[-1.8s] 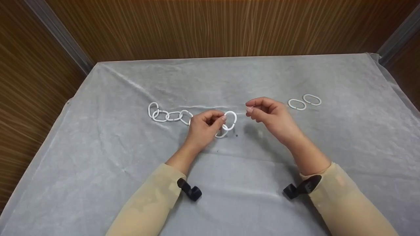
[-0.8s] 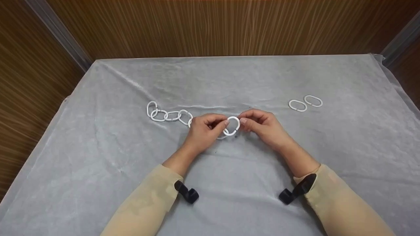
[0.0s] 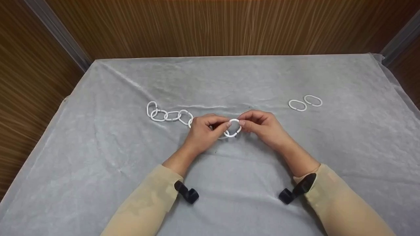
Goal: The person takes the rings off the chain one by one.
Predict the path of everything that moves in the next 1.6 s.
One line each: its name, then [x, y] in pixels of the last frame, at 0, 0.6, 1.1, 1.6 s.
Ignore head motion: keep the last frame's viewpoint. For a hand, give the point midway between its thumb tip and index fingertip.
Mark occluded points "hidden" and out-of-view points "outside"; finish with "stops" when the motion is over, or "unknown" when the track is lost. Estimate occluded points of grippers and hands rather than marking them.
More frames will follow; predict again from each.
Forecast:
white oval plastic ring: [232, 128] [233, 127] [239, 118] [242, 113]
white oval plastic ring: [221, 134] [221, 132] [225, 124] [227, 118]
left hand: [234, 121] [232, 117] [227, 112] [224, 111]
right hand: [242, 121] [243, 121] [249, 113] [253, 110]

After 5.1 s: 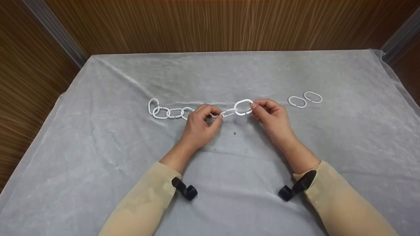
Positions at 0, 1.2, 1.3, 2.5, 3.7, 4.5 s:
white oval plastic ring: [244, 108] [239, 108] [238, 108] [235, 110] stops
right hand: [255, 105] [250, 111] [249, 112] [244, 118] stops

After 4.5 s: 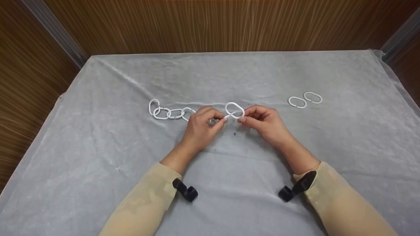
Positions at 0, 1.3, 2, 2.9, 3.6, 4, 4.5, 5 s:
white oval plastic ring: [235, 110] [248, 101] [302, 103] [317, 111] stops
right hand: [244, 117] [261, 101] [312, 101] [326, 108] [325, 108] [329, 105] [300, 97] [264, 102]

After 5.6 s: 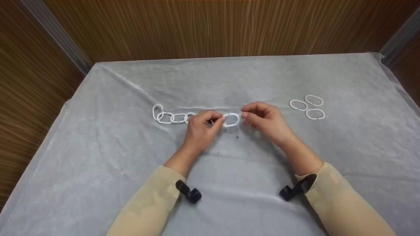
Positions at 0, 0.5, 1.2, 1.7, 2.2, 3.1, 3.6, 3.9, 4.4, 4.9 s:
white oval plastic ring: [230, 120] [230, 120] [231, 121] [235, 115] [238, 111] [238, 111] [238, 111] [238, 110] [238, 111] [236, 113]

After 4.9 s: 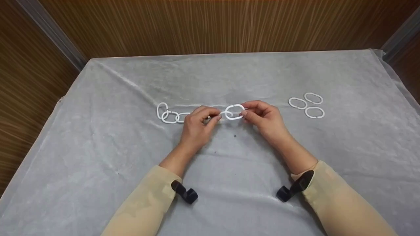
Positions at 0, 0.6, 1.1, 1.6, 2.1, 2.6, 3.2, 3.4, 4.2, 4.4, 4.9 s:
white oval plastic ring: [235, 112] [233, 114] [232, 115] [232, 117] [230, 119] stops
right hand: [246, 109] [244, 110] [243, 111] [241, 113] stops

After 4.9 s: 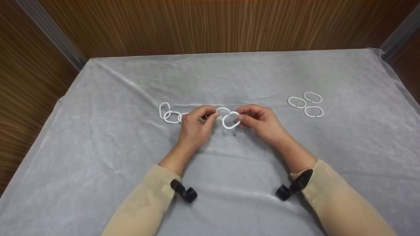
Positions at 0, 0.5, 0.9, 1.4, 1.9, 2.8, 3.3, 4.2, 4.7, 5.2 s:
white oval plastic ring: [231, 120] [232, 120] [233, 117] [249, 110] [272, 109] [278, 111] stops
right hand: [240, 115] [241, 114] [243, 111] [258, 104] [281, 103] [287, 105] [288, 104] [258, 103] [239, 114] [239, 112]

